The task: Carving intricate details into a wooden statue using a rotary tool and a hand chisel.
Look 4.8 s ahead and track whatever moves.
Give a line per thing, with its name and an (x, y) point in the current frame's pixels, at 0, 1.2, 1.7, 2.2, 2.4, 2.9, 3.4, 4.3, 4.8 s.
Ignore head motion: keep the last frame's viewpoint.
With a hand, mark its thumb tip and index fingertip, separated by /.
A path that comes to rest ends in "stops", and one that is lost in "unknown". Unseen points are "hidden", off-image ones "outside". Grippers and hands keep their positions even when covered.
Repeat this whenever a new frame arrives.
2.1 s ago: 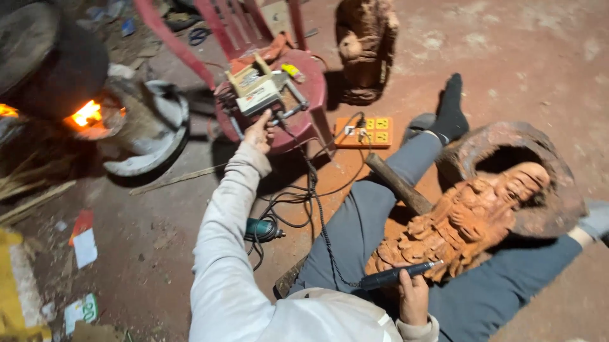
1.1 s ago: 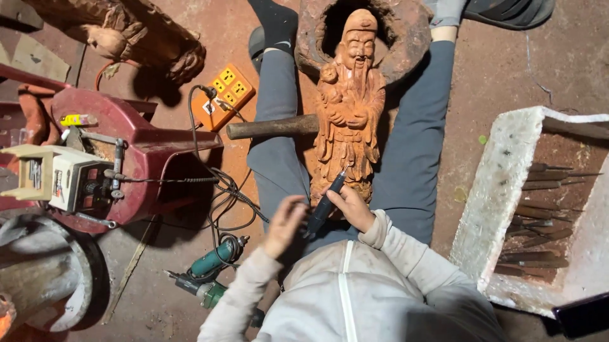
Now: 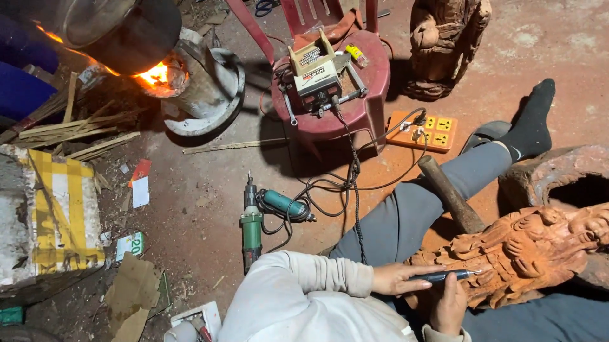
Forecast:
black pen-style rotary carving tool: (424, 279) (427, 283) (429, 283) (427, 284) (434, 280) (445, 278) stops
left hand: (424, 286)/(441, 271) (427, 289)/(445, 276) (430, 289)/(448, 278) (429, 287)/(446, 279) (432, 284)/(452, 276) (446, 286)/(463, 276) (447, 286)/(462, 274) stops
right hand: (455, 278)/(436, 276) (455, 281)/(439, 290) (457, 283)/(440, 286) (452, 283)/(439, 286) (454, 283)/(438, 281) (467, 279)/(450, 280) (473, 278)/(454, 281) (473, 274)/(455, 279) (474, 273)/(455, 278)

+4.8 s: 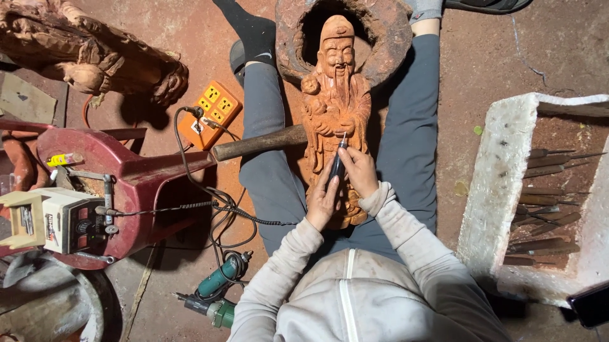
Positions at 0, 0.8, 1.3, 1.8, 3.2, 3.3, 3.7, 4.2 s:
black pen-style rotary carving tool: (334, 172) (336, 170) (346, 179) (344, 173) (331, 183) (329, 180) (329, 178) (334, 176)
left hand: (334, 178)/(332, 158) (339, 176)/(335, 154) (343, 192)/(341, 168) (341, 188)/(338, 162) (334, 192)/(328, 170) (330, 188)/(326, 166) (331, 185)/(325, 164) (339, 183)/(334, 159)
right hand: (340, 148)/(339, 163) (345, 149)/(341, 159) (365, 144)/(360, 153) (363, 139)/(356, 148) (331, 159)/(337, 175) (331, 158)/(339, 174) (332, 154)/(336, 170) (341, 152)/(342, 168)

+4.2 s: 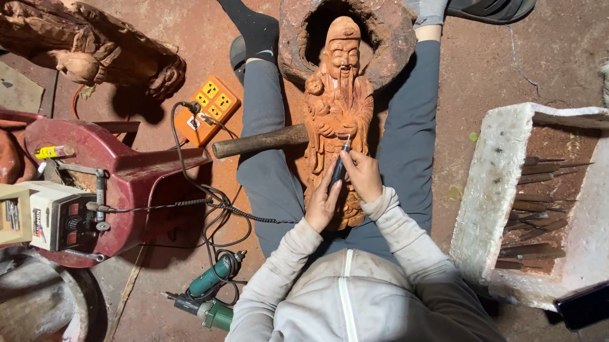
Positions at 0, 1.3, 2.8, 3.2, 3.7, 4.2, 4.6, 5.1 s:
black pen-style rotary carving tool: (335, 175) (327, 170) (328, 169) (327, 170) stops
left hand: (340, 182)/(336, 157) (330, 179)/(332, 157) (331, 179)/(332, 157) (330, 180)/(331, 158) (331, 178)/(332, 157) (327, 178)/(329, 157) stops
right hand: (343, 151)/(343, 167) (342, 150)/(335, 163) (342, 151)/(335, 162) (340, 151)/(335, 163) (341, 150)/(336, 162) (339, 151)/(333, 162) stops

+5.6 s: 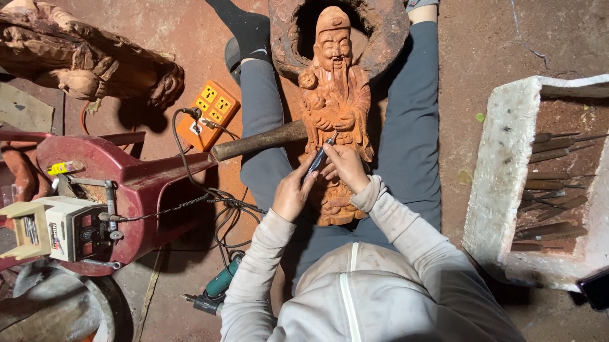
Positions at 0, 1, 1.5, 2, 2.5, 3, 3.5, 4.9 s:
black pen-style rotary carving tool: (314, 164) (321, 162) (323, 161) (324, 165) (319, 173) (322, 172) (333, 179) (332, 176)
left hand: (316, 176)/(315, 153) (322, 172)/(320, 150) (324, 172)/(321, 149) (325, 178)/(321, 152) (325, 183)/(312, 160) (327, 180)/(313, 151) (345, 191)/(321, 165) (340, 186)/(322, 160)
right hand: (326, 144)/(323, 156) (336, 141)/(330, 150) (335, 141)/(331, 151) (333, 142)/(330, 154) (318, 147)/(320, 163) (325, 145)/(324, 158) (319, 152)/(334, 163) (320, 148)/(332, 162)

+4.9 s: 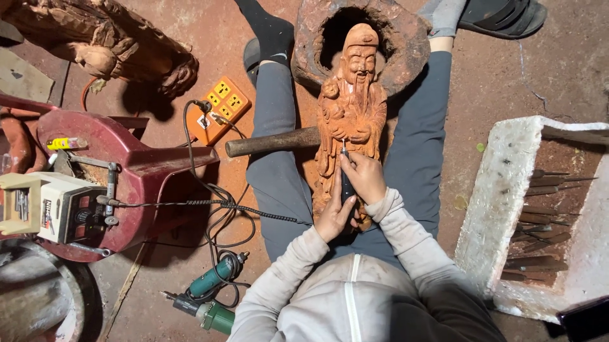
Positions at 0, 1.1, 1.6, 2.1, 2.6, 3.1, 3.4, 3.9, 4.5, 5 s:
black pen-style rotary carving tool: (346, 185) (345, 185) (342, 181) (340, 180) (341, 181) (337, 179) (298, 161) (290, 146) (291, 146) (324, 168)
left hand: (353, 196)/(338, 168) (354, 196)/(337, 166) (350, 191)/(333, 161) (348, 191)/(330, 162) (349, 191)/(330, 162) (344, 191)/(329, 161) (298, 174)/(304, 151) (289, 153)/(299, 133) (289, 153)/(300, 133) (325, 182)/(326, 156)
right hand: (339, 157)/(348, 172) (339, 157)/(349, 173) (334, 152)/(343, 165) (330, 152)/(343, 164) (331, 152)/(343, 164) (330, 152)/(338, 165) (313, 146)/(309, 154) (311, 135)/(308, 143) (313, 133)/(311, 143) (333, 148)/(331, 159)

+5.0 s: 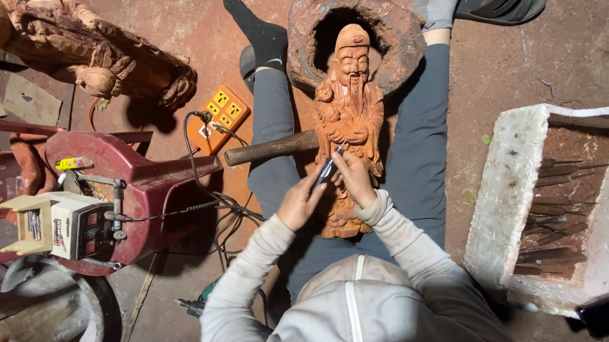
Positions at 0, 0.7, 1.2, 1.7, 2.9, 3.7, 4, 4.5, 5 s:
black pen-style rotary carving tool: (324, 173) (343, 171) (339, 171) (333, 180) (326, 170) (331, 173) (330, 175) (327, 169) (324, 169)
left hand: (325, 188)/(325, 161) (346, 185)/(346, 159) (344, 184)/(340, 157) (317, 179)/(330, 166) (333, 179)/(337, 170) (340, 177)/(344, 170) (340, 178)/(345, 170) (337, 172)/(341, 163) (335, 173)/(338, 165)
right hand: (333, 152)/(331, 163) (357, 150)/(352, 159) (347, 149)/(343, 160) (354, 148)/(346, 157) (348, 144)/(343, 155) (348, 142)/(340, 151) (349, 145)/(341, 153) (349, 138)/(341, 147) (344, 138)/(338, 148)

